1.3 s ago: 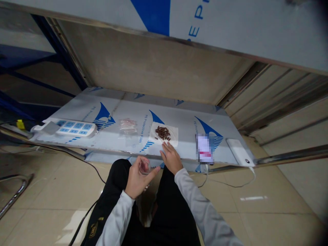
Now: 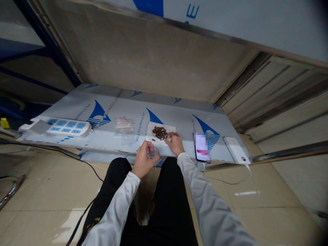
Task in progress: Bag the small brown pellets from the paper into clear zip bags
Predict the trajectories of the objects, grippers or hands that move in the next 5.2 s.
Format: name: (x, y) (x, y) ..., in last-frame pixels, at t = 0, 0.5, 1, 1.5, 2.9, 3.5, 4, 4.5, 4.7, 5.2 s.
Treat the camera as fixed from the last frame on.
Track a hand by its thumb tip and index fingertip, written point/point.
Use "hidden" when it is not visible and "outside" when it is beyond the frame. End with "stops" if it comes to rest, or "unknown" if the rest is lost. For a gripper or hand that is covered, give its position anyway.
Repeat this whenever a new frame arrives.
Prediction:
clear zip bag: (152, 153) (150, 153) (151, 152) (151, 152) (153, 152) (145, 154) (155, 153) (154, 159) (157, 159) (154, 162)
left hand: (157, 153)/(153, 149) (156, 153)/(154, 149) (156, 153)/(153, 149) (156, 153)/(154, 149) (159, 154)/(157, 151) (152, 154)/(149, 150) (157, 155)/(157, 150) (161, 160)/(156, 151) (153, 152)/(152, 154) (155, 154)/(153, 155)
right hand: (167, 139)/(167, 136) (167, 139)/(165, 136) (166, 139)/(167, 138) (165, 138)/(166, 137) (154, 154)/(153, 156) (154, 140)/(152, 140) (153, 154)/(152, 156) (162, 156)/(159, 157) (164, 154)/(163, 152) (157, 156)/(156, 156)

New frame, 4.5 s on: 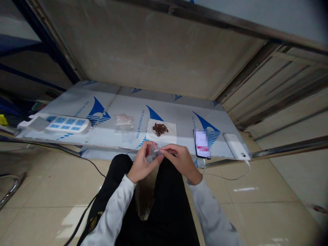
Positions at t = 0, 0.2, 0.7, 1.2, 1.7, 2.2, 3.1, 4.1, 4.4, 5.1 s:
clear zip bag: (154, 154) (157, 153) (155, 155) (156, 157) (157, 157) (156, 160) (183, 140) (185, 121) stops
clear zip bag: hidden hidden hidden hidden hidden hidden hidden (131, 145) (137, 146) (152, 155)
left hand: (161, 155)/(156, 147) (153, 147)/(152, 149) (155, 149)/(153, 150) (152, 149)/(151, 151) (155, 153)/(154, 154) (159, 154)/(158, 156) (150, 143)/(155, 148) (133, 151)/(128, 152) (130, 146)/(129, 152) (153, 154)/(153, 155)
right hand: (162, 151)/(159, 152) (164, 149)/(163, 147) (157, 151)/(156, 151) (161, 151)/(160, 150) (164, 153)/(163, 154) (159, 154)/(161, 158) (186, 132)/(188, 129) (136, 140)/(137, 134) (148, 144)/(147, 138) (156, 167)/(152, 162)

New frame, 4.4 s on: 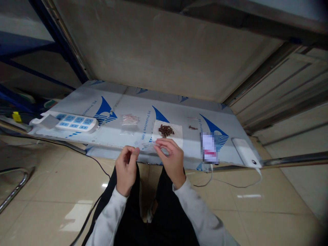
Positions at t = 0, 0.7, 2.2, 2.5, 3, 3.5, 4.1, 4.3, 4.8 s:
clear zip bag: (145, 148) (160, 158) (161, 165) (159, 163) (155, 162) (158, 155) (151, 156) stops
left hand: (138, 148)/(137, 154) (161, 157)/(161, 158) (168, 177)/(166, 158) (162, 164)/(163, 155) (163, 162)/(156, 156) (163, 156)/(161, 151) (157, 154)/(152, 151) stops
right hand: (156, 147)/(156, 141) (165, 171)/(161, 166) (165, 165)/(161, 163) (163, 160)/(157, 161) (165, 136)/(164, 134) (159, 154)/(158, 154) (163, 136)/(162, 136) (159, 144)/(159, 144) (173, 137)/(173, 131)

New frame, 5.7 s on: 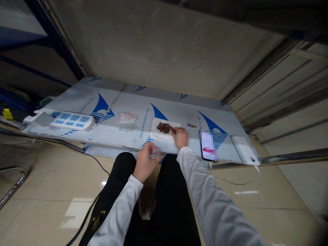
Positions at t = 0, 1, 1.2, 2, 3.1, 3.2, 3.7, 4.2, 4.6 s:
clear zip bag: (154, 153) (148, 153) (147, 154) (157, 155) (158, 158) (158, 158) (160, 160) (162, 164) (160, 163)
left hand: (158, 153)/(156, 149) (155, 152)/(151, 149) (154, 151)/(149, 148) (164, 160)/(158, 151) (154, 153)/(153, 153) (154, 153)/(153, 154) (158, 154)/(156, 153) (159, 155)/(158, 155) (163, 159)/(161, 158)
right hand: (173, 131)/(172, 129) (168, 136)/(167, 134) (170, 134)/(169, 132) (156, 160)/(156, 161) (161, 152)/(160, 150) (161, 153)/(160, 148) (163, 155)/(161, 153) (166, 156)/(164, 157) (165, 159)/(164, 159)

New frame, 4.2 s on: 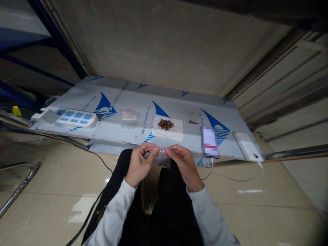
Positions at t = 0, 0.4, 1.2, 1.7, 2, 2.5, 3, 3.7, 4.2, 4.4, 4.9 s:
clear zip bag: (163, 157) (161, 156) (169, 152) (197, 121) (194, 120) stops
clear zip bag: hidden hidden (130, 130) (130, 130) (130, 130) (129, 132) (146, 144) (161, 152) (163, 160) (166, 162) (163, 162)
left hand: (160, 149)/(159, 150) (164, 153)/(162, 153) (158, 145)/(165, 150) (140, 141)/(142, 141) (134, 132)/(127, 127) (128, 129)/(127, 128) (147, 148)/(148, 144) (157, 155)/(153, 163) (171, 177)/(168, 144) (166, 169)/(171, 150) (163, 168)/(166, 160)
right hand: (167, 150)/(165, 151) (165, 153)/(165, 153) (175, 144)/(171, 144) (198, 115)/(198, 113) (200, 114)/(202, 108) (170, 135)/(167, 131) (156, 137)/(152, 133) (167, 156)/(163, 148) (165, 165)/(163, 160) (162, 167)/(160, 157) (161, 170)/(160, 164)

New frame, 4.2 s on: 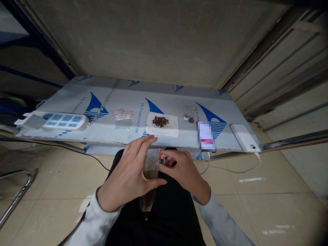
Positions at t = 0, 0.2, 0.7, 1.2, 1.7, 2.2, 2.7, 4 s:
clear zip bag: (153, 161) (157, 163) (154, 163) (149, 163) (147, 161) (141, 162) (144, 161) (154, 143)
left hand: (164, 177)/(159, 143) (159, 168)/(163, 148) (157, 168)/(159, 159) (156, 165)/(154, 158) (154, 169)/(152, 154) (154, 159)/(149, 156) (156, 162)/(147, 156) (165, 142)/(157, 135)
right hand: (159, 165)/(156, 159) (154, 167)/(153, 156) (153, 171)/(153, 164) (151, 172)/(150, 170) (151, 170)/(147, 174) (168, 129)/(167, 125) (169, 121)/(168, 121) (157, 141)/(156, 141)

